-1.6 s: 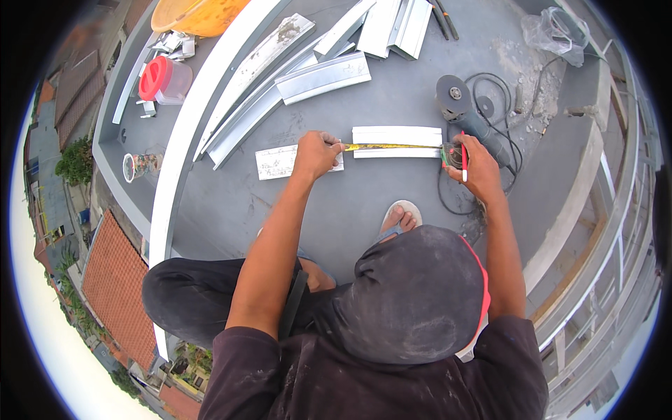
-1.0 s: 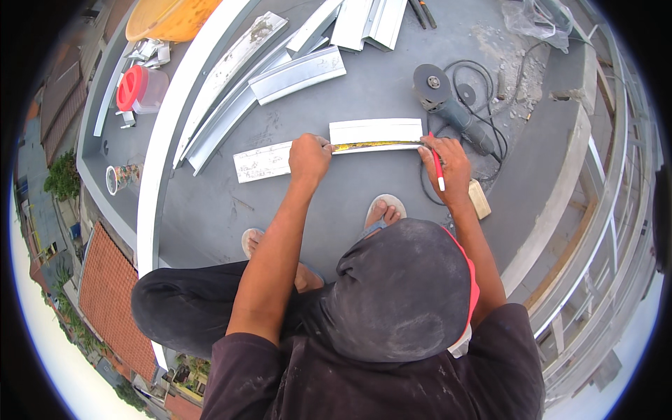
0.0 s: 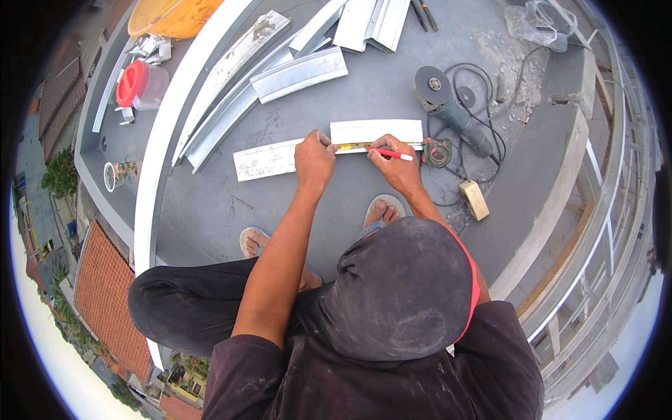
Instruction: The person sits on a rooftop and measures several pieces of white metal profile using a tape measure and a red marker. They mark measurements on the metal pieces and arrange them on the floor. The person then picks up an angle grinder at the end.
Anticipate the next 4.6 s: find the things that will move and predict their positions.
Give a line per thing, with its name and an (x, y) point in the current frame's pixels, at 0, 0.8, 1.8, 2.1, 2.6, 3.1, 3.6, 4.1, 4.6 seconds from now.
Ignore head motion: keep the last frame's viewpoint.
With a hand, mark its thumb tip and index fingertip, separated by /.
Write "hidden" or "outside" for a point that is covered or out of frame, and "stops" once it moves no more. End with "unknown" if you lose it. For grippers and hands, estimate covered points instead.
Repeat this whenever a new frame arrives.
green tape measure: (437, 153) (432, 148) (428, 158) (423, 169) (424, 177) (432, 221) (436, 258) hidden hidden
red marker: (391, 153) (440, 162) (438, 171) (434, 182) (430, 189) (426, 232) (450, 232) (424, 181) (394, 197)
short white metal profile: (376, 134) (376, 134) (376, 134) (376, 134) (376, 134) (376, 134) (376, 134) (376, 134) (342, 105)
short white metal channel: (299, 75) (299, 75) (299, 75) (311, 81) (313, 91) (305, 92) stops
left hand: (335, 147)/(326, 146) (347, 140)/(344, 138) (285, 93)/(270, 92) (277, 93)/(268, 95) (306, 118)/(285, 103) (347, 138)/(324, 99) (384, 182)/(384, 168) (409, 212)/(401, 211) (341, 142)/(325, 110)
right hand: (372, 154)/(376, 150) (433, 164)/(438, 135) (432, 172)/(437, 140) (423, 180)/(431, 151) (423, 191)/(433, 165) (421, 237)/(433, 213) (439, 227)/(444, 218) (421, 178)/(437, 157) (388, 187)/(390, 172)

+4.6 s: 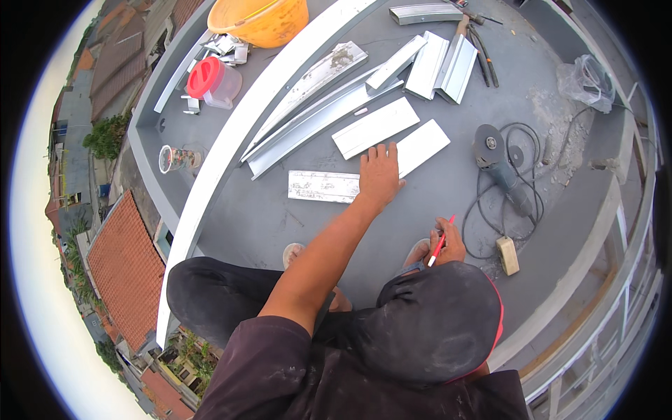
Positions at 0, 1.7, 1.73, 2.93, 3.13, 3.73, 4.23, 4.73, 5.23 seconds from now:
red marker: (440, 243) (486, 198) (485, 197) (492, 245) (498, 253) (480, 231) (515, 217) (436, 175) (444, 197)
small white marker cap: (360, 111) (444, 177) (444, 177) (462, 256) (459, 252) (450, 238) (382, 245) (391, 267) (391, 267)
short white metal profile: (414, 150) (416, 166) (416, 166) (416, 166) (416, 166) (416, 166) (416, 166) (410, 166) (418, 185)
white metal profile with scribbled notes: (327, 187) (327, 187) (327, 187) (327, 187) (327, 187) (327, 187) (327, 187) (340, 189) (374, 176)
left hand: (402, 181)/(393, 149) (438, 172)/(435, 175) (438, 174)/(435, 176) (447, 218)/(442, 203) (380, 182)/(374, 162) (449, 242)/(440, 242) (369, 230)/(351, 212) (327, 210)/(314, 176) (392, 181)/(363, 174)
right hand: (436, 232)/(441, 219) (468, 180)/(466, 185) (467, 181)/(465, 186) (475, 241)/(481, 253) (479, 251)/(483, 263) (468, 218)/(467, 234) (502, 200)/(499, 199) (440, 181)/(432, 154) (439, 208)/(445, 175)

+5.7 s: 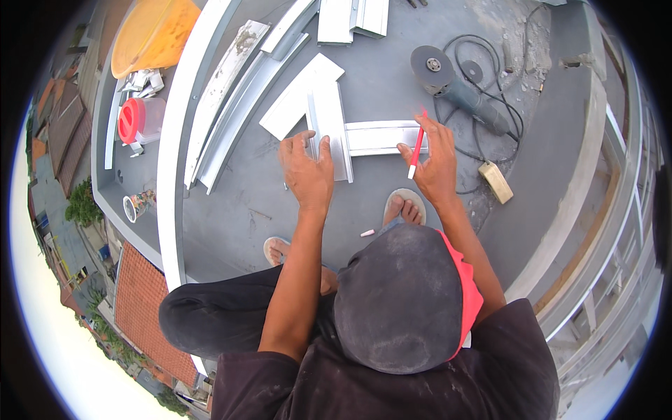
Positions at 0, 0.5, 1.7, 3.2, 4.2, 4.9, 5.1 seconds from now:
red marker: (417, 148) (381, 184) (395, 192) (412, 185) (407, 172) (410, 171) (388, 135)
white metal profile with scribbled notes: (329, 131) (344, 130) (353, 141) (367, 133) (352, 144) (349, 145) (323, 155)
left hand: (323, 138)/(304, 132) (334, 139)/(328, 136) (344, 153)/(331, 149) (354, 151)/(342, 146) (347, 155)/(338, 152) (339, 154)/(334, 152) (309, 165)/(308, 165)
right hand: (400, 147)/(416, 118) (366, 177)/(374, 163) (375, 184)/(378, 175) (389, 181)/(393, 172) (390, 157)/(394, 149) (391, 162)/(392, 151) (385, 158)/(377, 126)

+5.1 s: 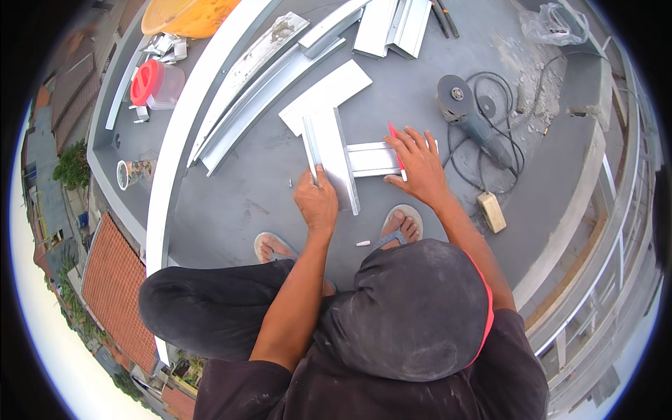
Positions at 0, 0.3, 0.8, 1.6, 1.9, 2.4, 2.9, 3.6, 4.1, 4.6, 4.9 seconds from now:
red marker: (398, 152) (379, 107) (323, 122) (358, 168) (362, 140) (333, 116) (344, 133) (319, 130) (321, 126) (326, 119) (292, 110)
short white metal profile: (391, 157) (395, 136) stops
white metal profile with scribbled notes: (331, 161) (255, 157) (288, 139) (313, 144) (282, 157) (262, 160) (272, 147) (243, 158) (252, 160) (257, 153) (252, 157)
short white metal channel: (324, 96) (324, 96) (317, 128) (331, 129) (329, 129) (313, 123) (325, 120) (297, 137) (302, 140) (291, 157) (291, 157)
left hand: (316, 168)/(314, 168) (254, 169)/(260, 172) (278, 148)/(274, 151) (308, 155)/(295, 153) (273, 164)/(277, 169) (251, 169)/(261, 170) (259, 154)/(269, 151) (234, 164)/(244, 161) (242, 166)/(255, 171) (247, 157)/(252, 156) (242, 162)/(241, 167)
right hand: (391, 174)/(389, 142) (379, 130)/(366, 97) (334, 127)/(314, 109) (343, 178)/(346, 159) (349, 152)/(346, 126) (338, 132)/(319, 103) (320, 126)/(338, 120) (318, 153)/(307, 117) (328, 149)/(314, 115) (317, 133)/(314, 109) (294, 125)/(281, 107)

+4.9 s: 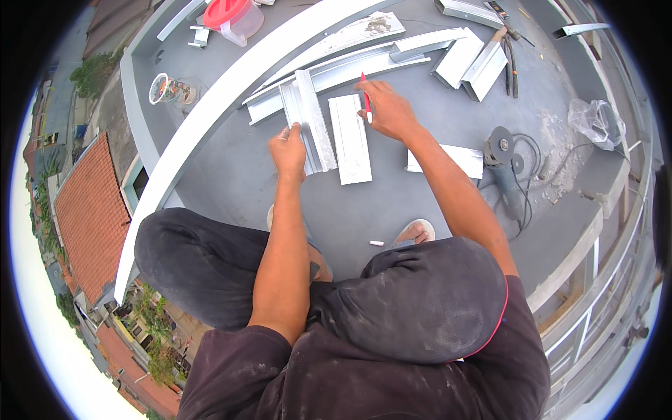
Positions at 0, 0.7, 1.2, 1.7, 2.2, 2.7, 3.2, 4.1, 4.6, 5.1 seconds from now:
red marker: (366, 98) (429, 113) (388, 152) (384, 158) (399, 150) (393, 149) (371, 141) (448, 163) (424, 176) (402, 181)
white metal profile with scribbled notes: (308, 123) (314, 117) (349, 146) (355, 147) (353, 151) (343, 154) (346, 153) (423, 135) (462, 130) (462, 130)
short white metal channel: (350, 139) (376, 130) (380, 127) stops
left hand: (298, 123)/(290, 127) (300, 120)/(305, 131) (348, 149)/(325, 148) (351, 158)/(338, 154) (345, 159)/(337, 152) (334, 160)/(333, 154) (338, 160)/(335, 152) (341, 117)/(326, 110) (413, 59)/(402, 49) (413, 78)/(393, 46)
right hand: (363, 111)/(359, 90) (413, 114)/(416, 108) (375, 158)/(385, 137) (381, 160)/(377, 142) (386, 149)/(389, 133) (382, 143)/(381, 141) (364, 141)/(364, 133) (434, 160)/(443, 152) (408, 180)/(422, 162) (389, 186)/(399, 168)

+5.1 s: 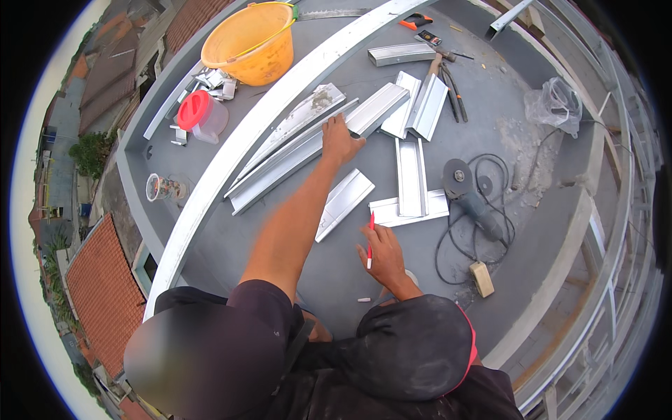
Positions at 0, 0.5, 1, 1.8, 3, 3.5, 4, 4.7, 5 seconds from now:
red marker: (371, 240) (330, 229) (358, 250) (335, 209) (379, 230) (421, 193) (328, 264) (347, 254) (358, 250)
white metal profile with scribbled notes: (411, 176) (411, 176) (411, 176) (411, 176) (411, 176) (409, 176) (308, 248) (315, 250) (321, 247)
short white metal channel: (377, 109) (354, 128) (361, 135) (299, 163) (334, 219) stops
left hand: (363, 140)/(339, 115) (337, 148)/(324, 149) (354, 158)/(336, 150) (311, 198)/(279, 184) (287, 227)/(278, 229) (299, 233)/(291, 228) (282, 235)/(301, 240) (295, 239)/(305, 247) (305, 242)/(303, 240)
right hand: (361, 247)/(365, 230) (324, 243)/(325, 221) (349, 259)/(352, 241) (329, 217)/(328, 200) (372, 227)/(377, 212) (401, 204)/(419, 181) (324, 281)/(319, 255) (346, 265)/(336, 245) (351, 264)/(344, 240)

